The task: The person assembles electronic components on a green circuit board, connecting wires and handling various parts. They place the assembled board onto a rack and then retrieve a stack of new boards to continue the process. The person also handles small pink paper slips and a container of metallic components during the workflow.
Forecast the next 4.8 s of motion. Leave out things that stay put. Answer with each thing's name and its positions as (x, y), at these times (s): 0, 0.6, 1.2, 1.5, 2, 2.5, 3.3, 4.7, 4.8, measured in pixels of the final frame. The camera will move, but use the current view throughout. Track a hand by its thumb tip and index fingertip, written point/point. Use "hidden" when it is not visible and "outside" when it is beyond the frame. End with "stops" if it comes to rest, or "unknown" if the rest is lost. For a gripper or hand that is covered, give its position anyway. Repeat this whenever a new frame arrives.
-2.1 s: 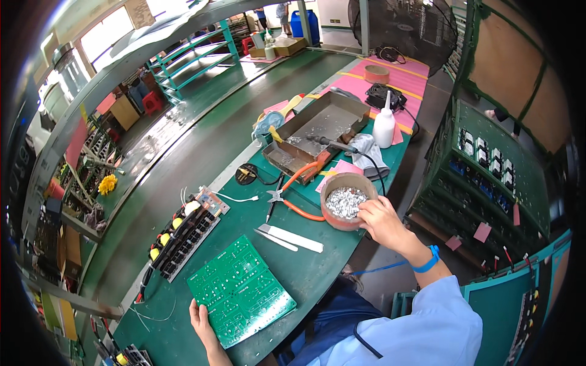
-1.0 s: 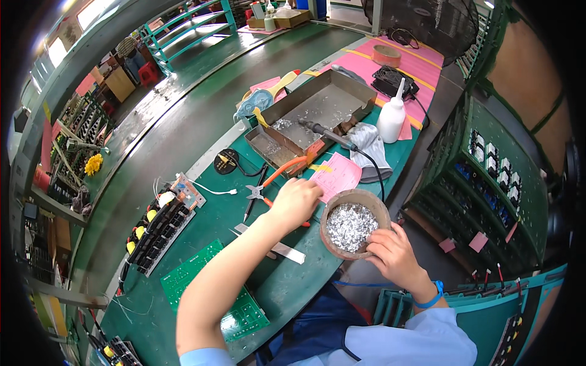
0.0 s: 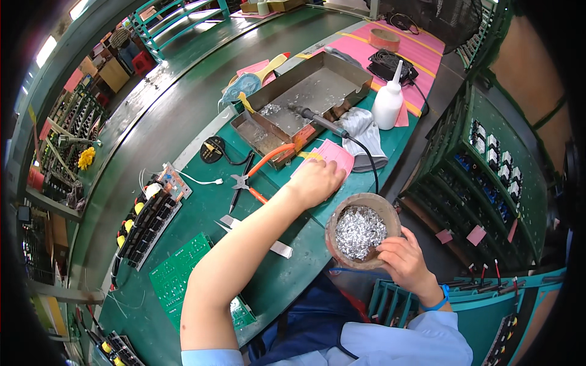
left hand: (329, 183)/(336, 174) (315, 158)/(318, 151) (309, 182)/(319, 151) (318, 186)/(317, 182) (328, 186)/(325, 179) (319, 189)/(307, 154) stops

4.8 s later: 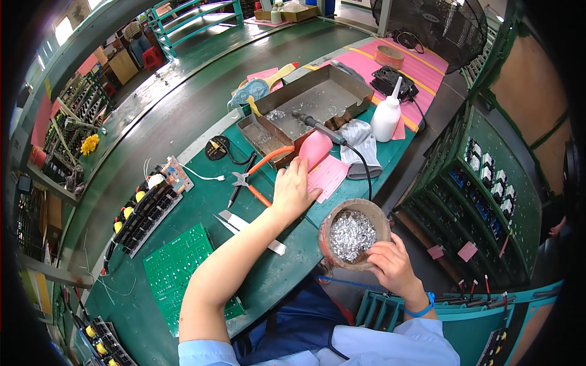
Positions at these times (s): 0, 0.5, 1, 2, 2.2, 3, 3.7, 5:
round container of metal scraps: (353, 234) (353, 234) (353, 234) (354, 234) (353, 234) (354, 233) hidden (331, 202)
left hand: (318, 191)/(305, 158) (317, 191)/(305, 158) (316, 192)/(306, 156) (311, 165)/(310, 163) (302, 157)/(301, 154) (305, 163)/(303, 160) (305, 165)/(304, 161) (279, 174)/(284, 166)

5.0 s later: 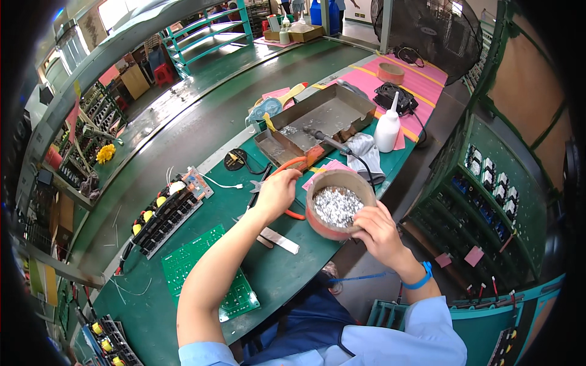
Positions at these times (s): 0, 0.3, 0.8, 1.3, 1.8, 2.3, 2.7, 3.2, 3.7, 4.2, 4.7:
round container of metal scraps: (340, 204) (328, 185) stops
small circuit board with blue parts and wires: hidden hidden hidden hidden hidden hidden (470, 204) (475, 208) (448, 199) (318, 220) (286, 217)
left hand: (293, 181)/(297, 175) (256, 184)/(256, 176) (319, 268)/(334, 264) (344, 272)/(358, 255) (347, 271)/(358, 257) (349, 275)/(357, 262) (349, 274)/(356, 261) (350, 272)/(356, 259) (347, 268)/(354, 258) (280, 202)/(296, 196) (270, 209)/(282, 207)
right hand: (356, 235)/(358, 225) (337, 213)/(339, 201) (364, 207)/(368, 200) (445, 202)/(446, 203) (472, 212)/(475, 211) (472, 205)/(479, 203) (470, 206)/(479, 202) (474, 207)/(480, 209) (454, 206)/(452, 200) (337, 239)/(331, 215) (296, 231)/(289, 216)

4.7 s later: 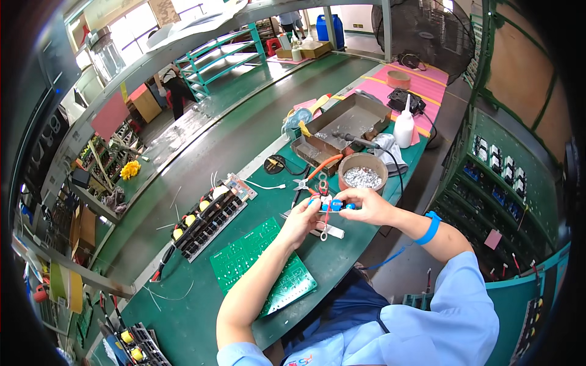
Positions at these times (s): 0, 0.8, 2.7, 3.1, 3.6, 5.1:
small circuit board with blue parts and wires: (331, 205) (335, 208) (476, 205) (487, 199) (486, 191) hidden
left hand: (318, 199)/(327, 198) (321, 202)/(328, 200) (329, 245)/(333, 233) (342, 270)/(355, 231) (338, 272)/(348, 238) (307, 265)/(306, 261)
right hand: (343, 216)/(335, 204) (346, 216)/(339, 207) (475, 215)/(476, 212) (483, 205)/(489, 203) (484, 192)/(491, 191) (472, 158)/(470, 154)

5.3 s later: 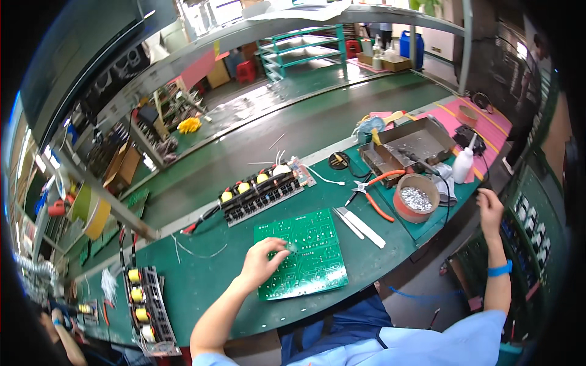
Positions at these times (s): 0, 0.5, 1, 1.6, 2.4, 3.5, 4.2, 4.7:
pink paper pad: (379, 114) (379, 114) (380, 120) (337, 164) (314, 262) (313, 244) (307, 234) (301, 248)
left hand: (287, 255)/(283, 251) (254, 256)/(253, 248) (250, 267)/(249, 260) (260, 237)/(262, 229) (304, 271)/(301, 263) (299, 254)/(292, 231) (294, 230)/(291, 216) (296, 244)/(294, 224)
right hand: (483, 195)/(481, 191) (394, 136)/(396, 133) (391, 117)/(387, 116) (355, 147)/(351, 142) (334, 270)/(327, 259) (316, 224)/(312, 221) (324, 218)/(319, 208) (346, 194)/(347, 194)

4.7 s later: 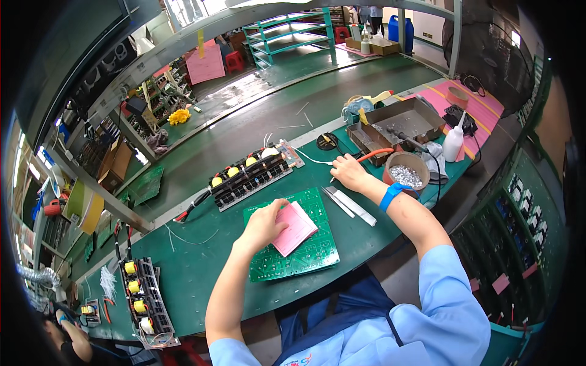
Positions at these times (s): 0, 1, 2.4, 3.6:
black pen: (337, 174) (336, 155) (303, 204) (307, 200)
left hand: (287, 225)/(284, 205) (296, 240)/(283, 215) stops
right hand: (336, 175)/(337, 175) (339, 187)/(345, 192) (279, 220)/(287, 224) (281, 215)/(291, 220)

